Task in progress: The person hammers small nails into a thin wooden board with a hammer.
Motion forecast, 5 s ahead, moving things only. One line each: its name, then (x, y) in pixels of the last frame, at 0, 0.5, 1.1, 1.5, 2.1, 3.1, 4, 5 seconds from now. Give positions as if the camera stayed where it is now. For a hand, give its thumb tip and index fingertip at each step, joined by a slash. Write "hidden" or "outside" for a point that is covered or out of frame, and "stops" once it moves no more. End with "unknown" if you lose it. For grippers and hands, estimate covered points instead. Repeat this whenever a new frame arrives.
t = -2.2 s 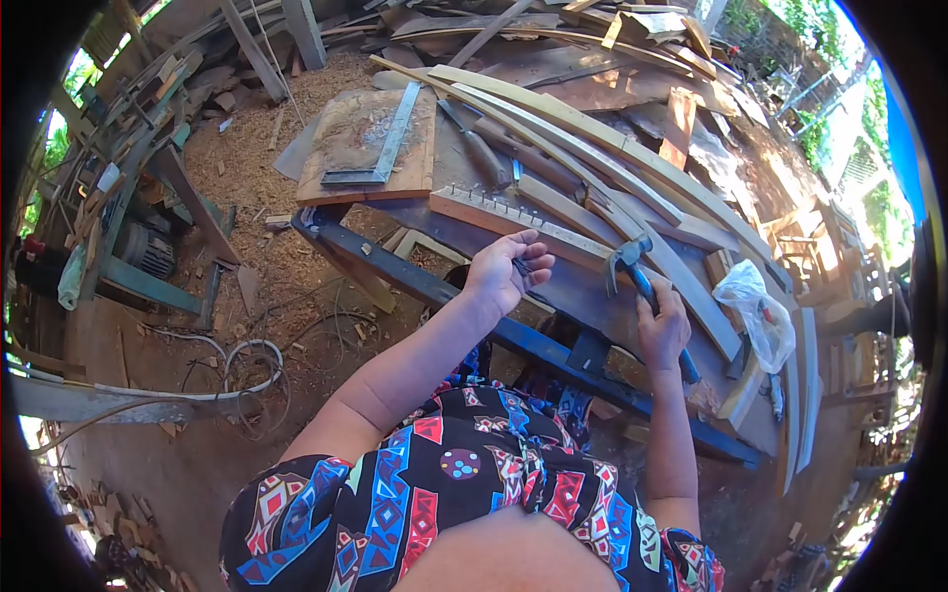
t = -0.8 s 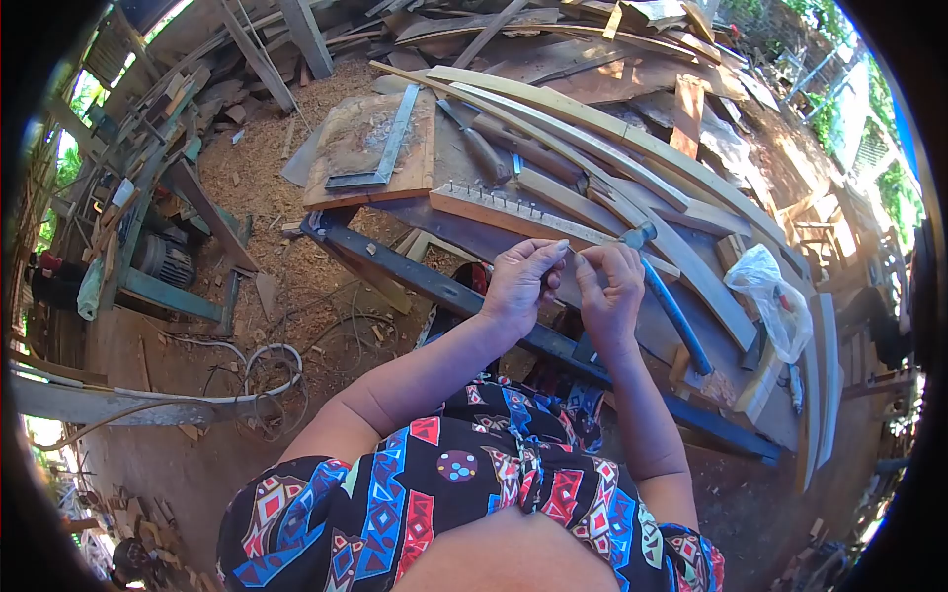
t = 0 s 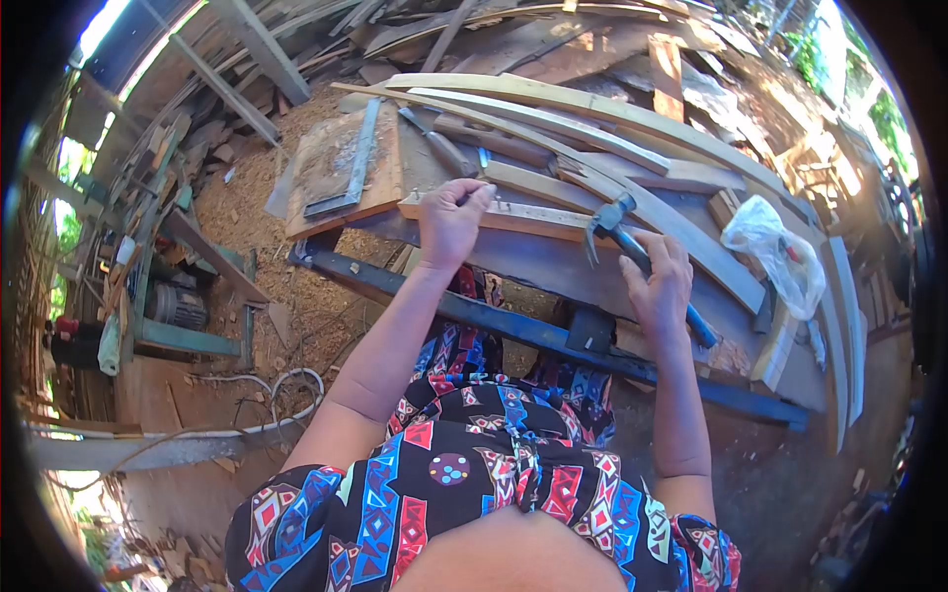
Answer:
claw hammer with blue handle: (643, 260) (645, 260) (643, 258) (637, 255) (577, 198) (559, 207) (557, 179) (638, 231)
small steel nail: (495, 197) (527, 205) (529, 208) (524, 203) stops
left hand: (491, 190)/(492, 192) (526, 201)/(521, 200) (524, 205)/(518, 202) (525, 212)/(521, 211) (524, 211)/(520, 214) (520, 214)/(517, 209) stops
right hand: (628, 260)/(639, 241) (634, 263)/(645, 243) (631, 263)/(641, 243) (635, 263)/(640, 242) (577, 191)/(574, 194) (559, 203)/(562, 209) (559, 164)/(561, 175) (611, 194)/(620, 168)

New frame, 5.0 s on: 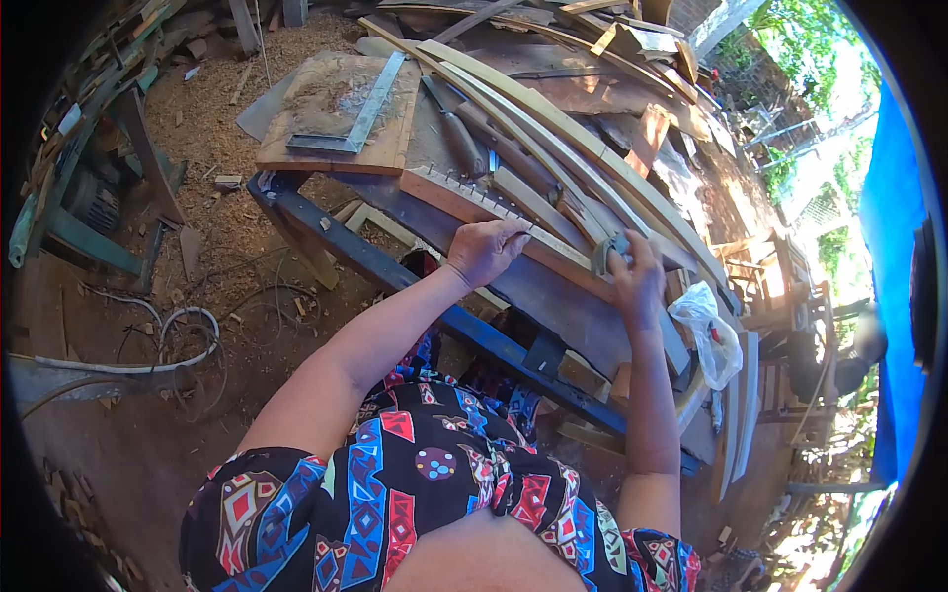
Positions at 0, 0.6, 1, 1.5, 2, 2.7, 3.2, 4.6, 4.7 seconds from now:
claw hammer with blue handle: (634, 289) (634, 292) (634, 292) (637, 287) (618, 240) (593, 230) (599, 222) (590, 243) (604, 241)
right hand: (617, 248)/(633, 230) (526, 242)/(535, 224) (598, 247)/(616, 220) (627, 296)/(637, 287) (620, 240)/(614, 242) (596, 229)/(592, 235) (597, 227)/(594, 226) (596, 246)/(594, 244) (606, 251)/(604, 248)

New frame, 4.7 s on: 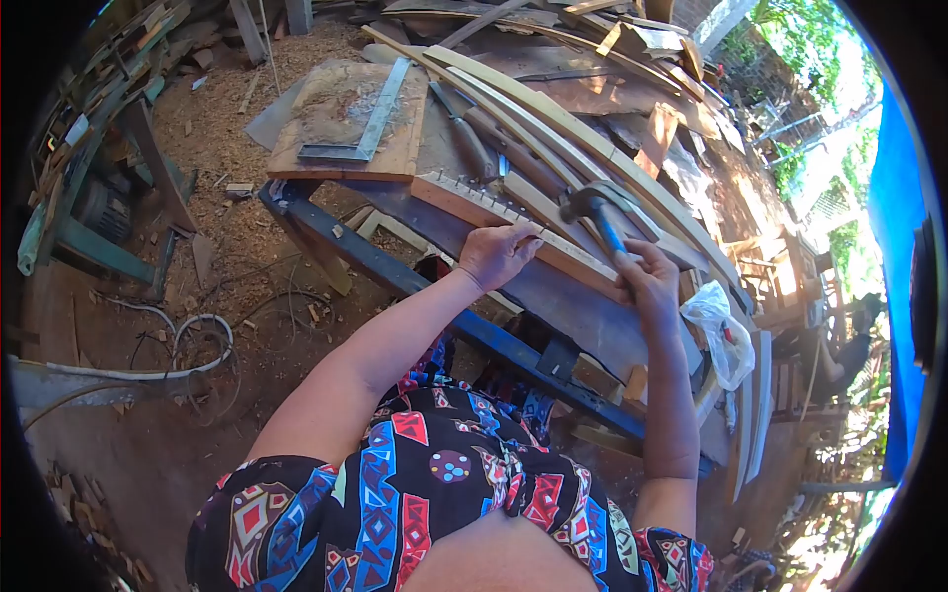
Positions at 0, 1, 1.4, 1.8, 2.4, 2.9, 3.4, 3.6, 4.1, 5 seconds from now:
claw hammer with blue handle: (615, 244) (652, 298) stops
handful of small nails: hidden hidden (508, 304) (509, 320) (510, 334) (508, 340) (510, 327) (505, 327) hidden hidden
small steel nail: hidden hidden hidden hidden hidden hidden (531, 307) (528, 307) (541, 305) (545, 281)
left hand: (536, 243)/(533, 233) (539, 247)/(536, 233) (526, 274)/(529, 276) (517, 303)/(525, 292) (518, 311)/(525, 309) (523, 317)/(532, 315) (523, 296)/(530, 292) (521, 298)/(529, 292) (532, 297)/(530, 305) (541, 276)/(541, 275)
right hand: (617, 254)/(615, 251) (646, 302)/(656, 293) (645, 302)/(656, 293) (644, 303)/(657, 292) (643, 304)/(656, 293) (647, 304)/(663, 291) (537, 316)/(536, 306) (531, 318)/(528, 311) (545, 306)/(546, 307) (546, 283)/(540, 286)

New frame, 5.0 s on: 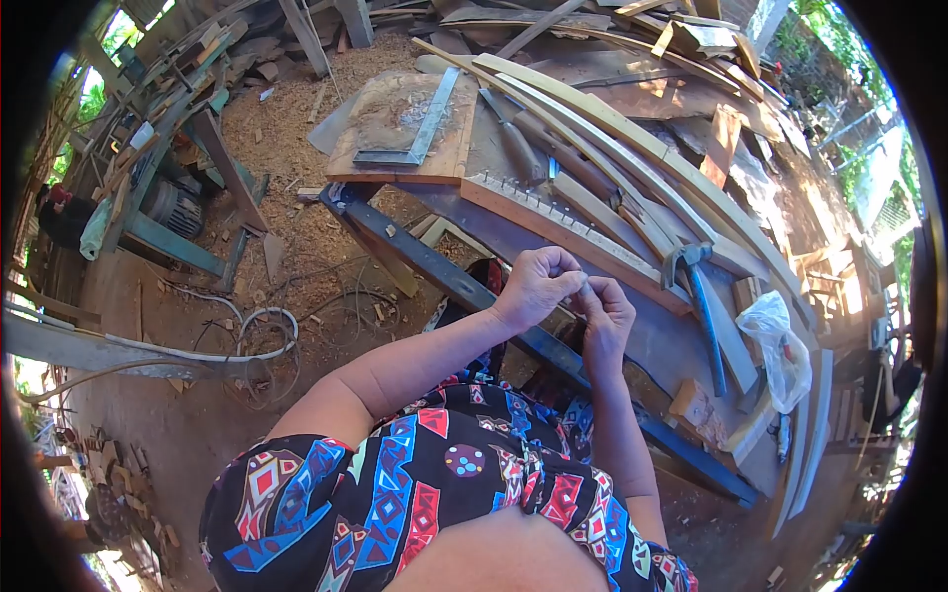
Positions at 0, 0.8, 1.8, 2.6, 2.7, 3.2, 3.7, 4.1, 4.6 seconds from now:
claw hammer with blue handle: (705, 311) (705, 311) (705, 311) (705, 311) (705, 311) (704, 309) (717, 273) (656, 259) (650, 260)
small steel nail: (584, 281) (588, 229) (602, 237) stops
left hand: (580, 276)/(580, 275) (585, 232)/(583, 231) (604, 238)/(599, 236) (600, 244)/(595, 241) stops
right hand: (584, 283)/(578, 286) (565, 300)/(570, 293) (566, 301)/(570, 292) (561, 302)/(566, 292) (565, 310)/(566, 298) (698, 326)/(709, 311) (713, 285)/(710, 285) (652, 261)/(649, 266) (650, 269)/(647, 275)

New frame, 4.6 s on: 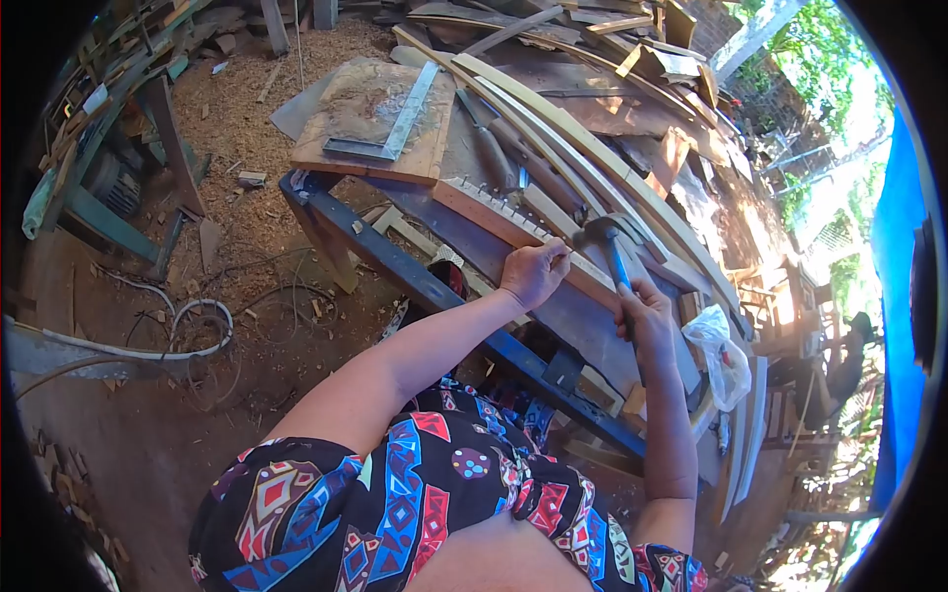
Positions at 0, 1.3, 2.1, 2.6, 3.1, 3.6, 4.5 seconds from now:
claw hammer with blue handle: (622, 277) (627, 280) (631, 280) (630, 275) (641, 277) (618, 280) (667, 322)
right hand: (621, 285)/(617, 290) (626, 288)/(619, 292) (633, 286)/(625, 290) (631, 281)/(621, 285) (643, 279)/(631, 285) (630, 282)/(620, 291) (661, 322)/(664, 321)

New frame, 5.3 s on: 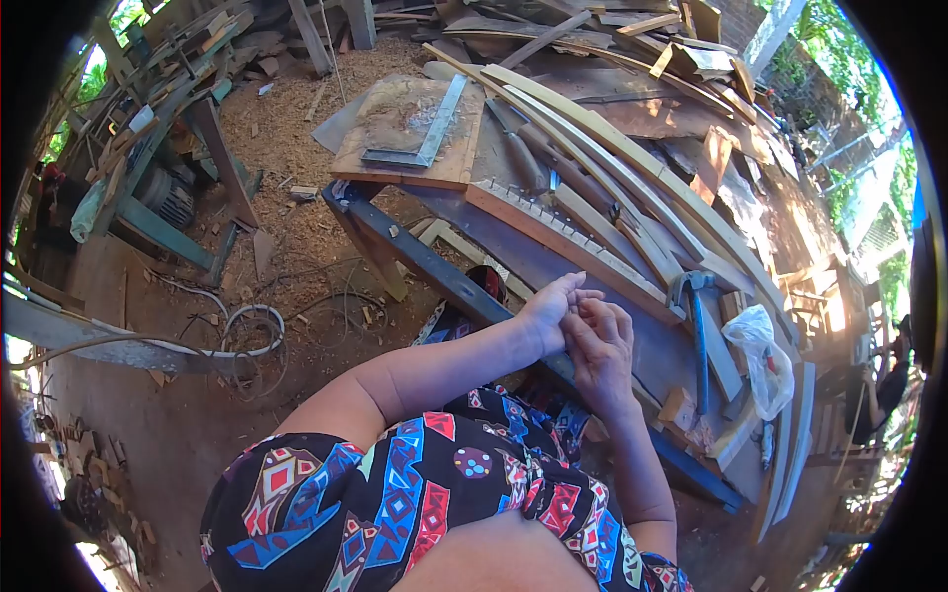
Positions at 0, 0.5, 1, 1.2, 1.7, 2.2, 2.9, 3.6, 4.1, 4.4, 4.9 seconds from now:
handful of small nails: (572, 309) (569, 332) (566, 356) (557, 362) (561, 365) (563, 356) (566, 342) hidden hidden hidden hidden
left hand: (578, 273)/(596, 293) (587, 285)/(609, 314) (581, 320)/(594, 344) (573, 324)/(586, 347) (579, 329)/(589, 352) (552, 272)/(596, 293) (574, 300)/(592, 323) (598, 305)/(594, 316) (606, 300)/(602, 297) (546, 227)/(547, 229) (437, 169)/(412, 154)
right hand: (568, 339)/(567, 317) (579, 345)/(582, 323) (775, 500)/(628, 441) outside outside (564, 330)/(560, 304) (584, 336)/(591, 332) (605, 314)/(610, 318) (605, 306)/(608, 306) (639, 286)/(641, 286) (628, 285)/(633, 283)

